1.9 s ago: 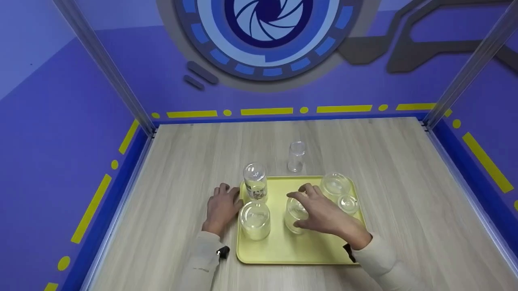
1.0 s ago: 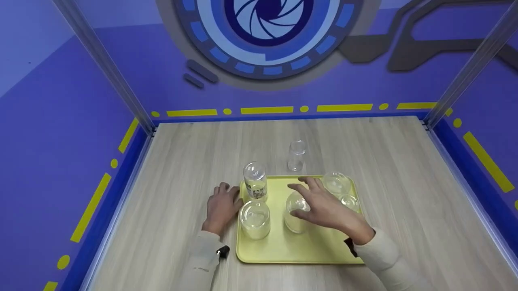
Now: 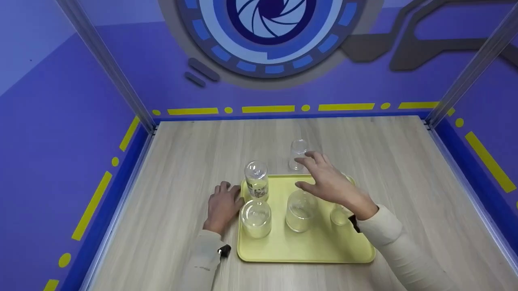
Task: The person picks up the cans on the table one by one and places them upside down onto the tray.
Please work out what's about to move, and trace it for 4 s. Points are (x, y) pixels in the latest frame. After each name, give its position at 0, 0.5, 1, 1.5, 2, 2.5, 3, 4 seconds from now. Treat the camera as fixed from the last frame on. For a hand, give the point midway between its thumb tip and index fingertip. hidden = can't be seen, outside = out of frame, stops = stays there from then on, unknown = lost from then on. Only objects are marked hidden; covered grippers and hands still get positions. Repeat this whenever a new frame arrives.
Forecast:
right hand: (299, 174) (301, 167) (302, 160) (305, 157) (304, 154) (304, 151) (301, 150) (297, 151)

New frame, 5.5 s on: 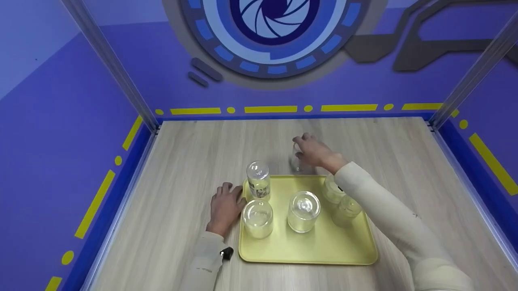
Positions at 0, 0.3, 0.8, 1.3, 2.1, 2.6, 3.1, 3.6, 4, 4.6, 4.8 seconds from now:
right hand: (298, 150) (298, 150) (298, 150) (298, 150) (302, 150) (303, 151) (304, 151) (304, 153) (304, 154) (307, 154) (308, 154)

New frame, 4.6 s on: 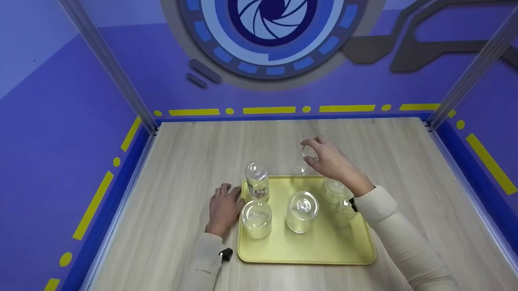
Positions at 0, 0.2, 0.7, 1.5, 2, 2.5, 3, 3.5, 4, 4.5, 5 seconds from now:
right hand: (305, 154) (306, 155) (309, 155) (316, 155) (323, 152) (325, 151) (327, 152) (328, 154) (330, 155) (331, 155) (335, 156)

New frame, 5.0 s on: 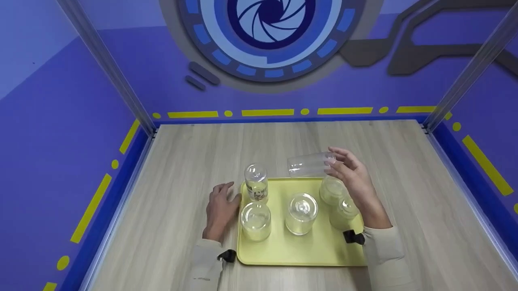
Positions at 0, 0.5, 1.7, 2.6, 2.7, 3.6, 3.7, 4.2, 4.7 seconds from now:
tall slim clear plastic can: (312, 165) (313, 164) (309, 168) (306, 171) (305, 171) (304, 172) (303, 172) (298, 170) (286, 166)
left hand: (240, 191) (235, 179) (261, 165) (283, 165) (285, 165) (289, 170) (289, 171) (282, 169) (273, 165)
right hand: (333, 158) (334, 158) (330, 162) (327, 165) (327, 165) (326, 166) (326, 167) (334, 166) (359, 169)

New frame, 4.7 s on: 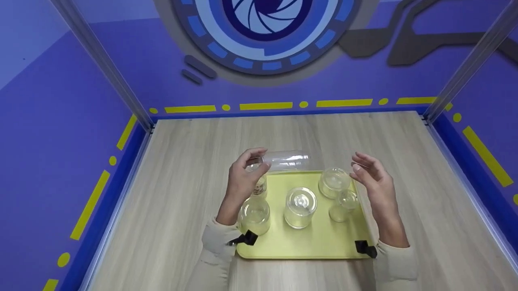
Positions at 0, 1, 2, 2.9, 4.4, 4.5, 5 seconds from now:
tall slim clear plastic can: (284, 161) (285, 154) (289, 155) (295, 161) (294, 172) stops
left hand: (271, 160) (277, 150) (290, 149) (299, 155) (307, 169) stops
right hand: (358, 163) (371, 184) (364, 216) stops

